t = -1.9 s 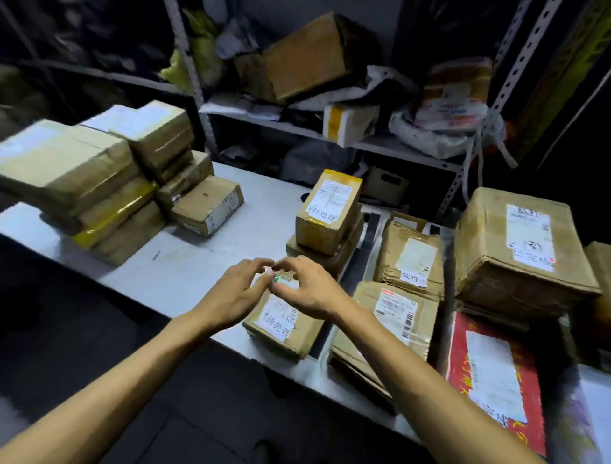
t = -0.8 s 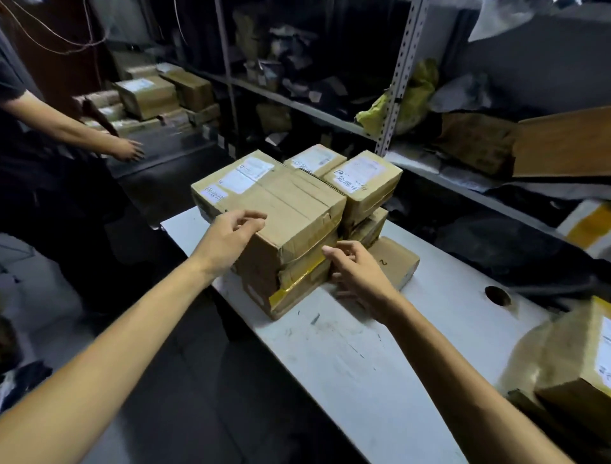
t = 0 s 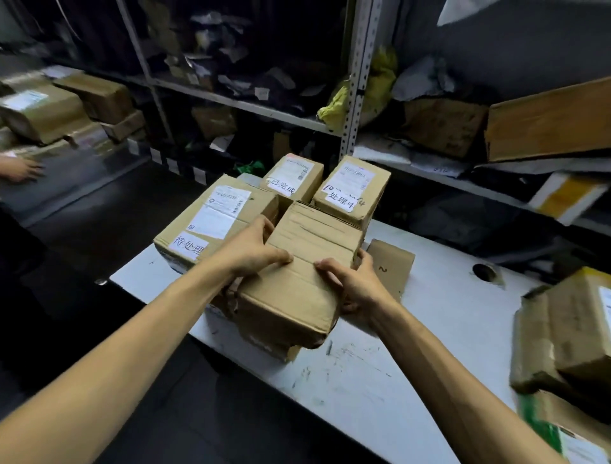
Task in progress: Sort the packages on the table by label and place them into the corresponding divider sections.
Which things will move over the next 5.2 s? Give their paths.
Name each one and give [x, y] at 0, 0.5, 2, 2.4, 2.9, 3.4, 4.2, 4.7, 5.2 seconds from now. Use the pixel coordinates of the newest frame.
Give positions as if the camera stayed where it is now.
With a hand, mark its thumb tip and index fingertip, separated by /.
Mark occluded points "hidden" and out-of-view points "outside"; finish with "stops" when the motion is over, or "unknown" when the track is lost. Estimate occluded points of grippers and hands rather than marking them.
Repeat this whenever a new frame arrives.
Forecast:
creased brown cardboard box (待处理 label): [298, 273] [399, 308] outside outside outside outside outside outside [597, 462]
left hand: [292, 254]/[277, 230] [383, 234]/[396, 262] outside outside outside outside outside/[578, 433] outside/[576, 441] outside
right hand: [313, 261]/[346, 248] [436, 320]/[467, 308] outside outside outside outside outside outside outside

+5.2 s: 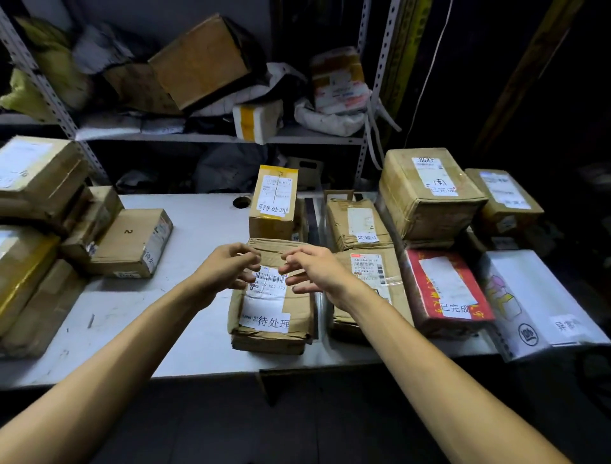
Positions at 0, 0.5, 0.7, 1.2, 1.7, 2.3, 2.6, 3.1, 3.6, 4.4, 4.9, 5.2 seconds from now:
smooth brown box with separate 待处理 sticker: hidden outside outside outside outside outside outside outside outside [232, 269] [334, 280] [309, 250]
left hand: [256, 257]/[259, 258] [151, 281]/[158, 283] [52, 304]/[63, 303] outside outside outside outside outside outside [207, 251]/[222, 235] [316, 262]/[321, 245] [293, 239]/[295, 229]
right hand: [291, 255]/[282, 259] [161, 263]/[152, 274] [67, 284]/[63, 296] outside outside outside outside outside outside/[3, 232] [247, 269]/[280, 260] [353, 282]/[377, 277] [328, 246]/[349, 237]

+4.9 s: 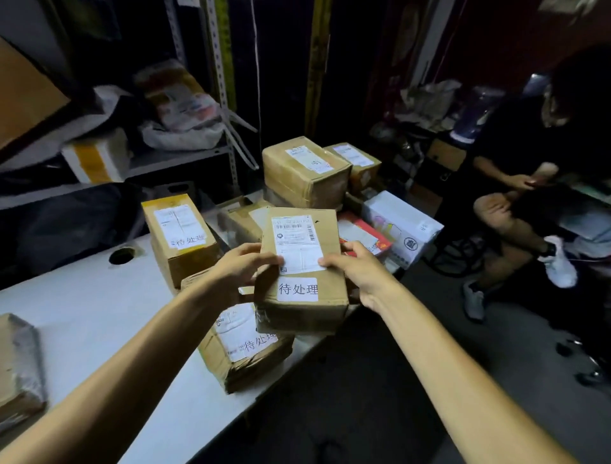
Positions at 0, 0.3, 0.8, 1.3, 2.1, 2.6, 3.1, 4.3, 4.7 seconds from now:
smooth brown box with separate 待处理 sticker: [301, 268] [261, 257] [235, 284] stops
left hand: [284, 260]/[273, 246] [249, 252]/[242, 244] [223, 285]/[199, 276] [225, 287]/[201, 282] [224, 274]/[209, 271] [186, 288]/[181, 279] outside outside outside
right hand: [319, 260]/[330, 248] [280, 243]/[287, 230] [255, 271]/[258, 255] [259, 272]/[261, 255] [283, 257]/[281, 262] [204, 276]/[200, 293] outside outside outside

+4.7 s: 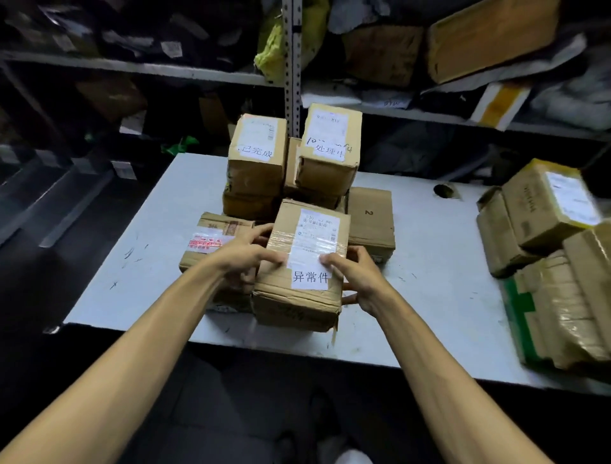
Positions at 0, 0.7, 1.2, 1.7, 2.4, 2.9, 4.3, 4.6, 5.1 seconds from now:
taped brown box (异常件 label): [304, 263] [451, 292] [539, 287] outside outside outside outside outside outside
left hand: [282, 261]/[280, 227] [431, 284]/[429, 239] [547, 269]/[524, 219] outside outside outside outside outside outside
right hand: [320, 260]/[339, 251] [486, 294]/[505, 286] [605, 283]/[608, 271] outside outside outside outside outside outside

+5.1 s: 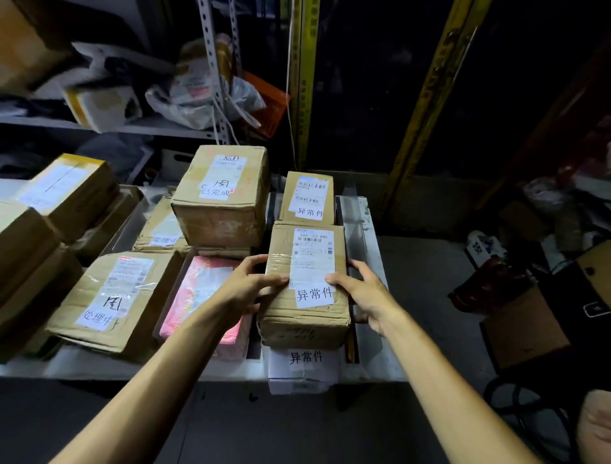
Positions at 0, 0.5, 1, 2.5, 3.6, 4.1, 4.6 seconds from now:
left hand: [288, 280]/[280, 258] [271, 248]/[278, 243] [80, 268]/[87, 262] outside outside outside outside
right hand: [326, 275]/[340, 259] [319, 233]/[313, 239] [90, 256]/[84, 262] outside outside outside outside

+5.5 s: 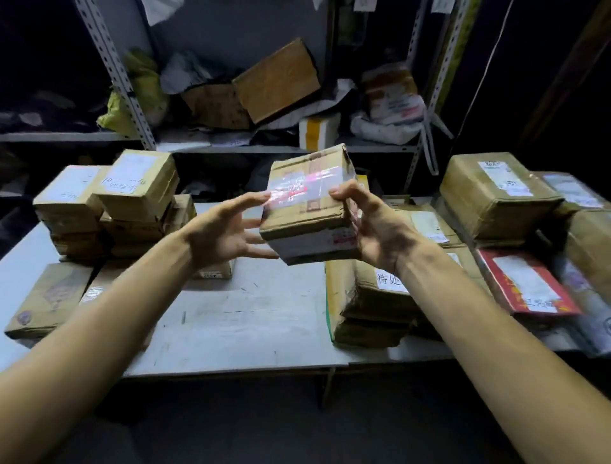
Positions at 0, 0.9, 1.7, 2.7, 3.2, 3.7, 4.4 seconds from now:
small box with red-and-white tape (已完成 label): [310, 206] [498, 177] [522, 211] [535, 251] [542, 252] [554, 250] [554, 250]
left hand: [276, 201]/[284, 199] [460, 161]/[449, 177] [513, 205]/[504, 199] [524, 252]/[498, 238] [529, 252]/[503, 238] [528, 226]/[527, 226] [419, 228]/[406, 224]
right hand: [329, 203]/[312, 197] [502, 183]/[470, 182] [527, 209]/[538, 203] [526, 247]/[536, 242] [533, 247]/[542, 241] [570, 222]/[561, 225] [416, 219]/[410, 231]

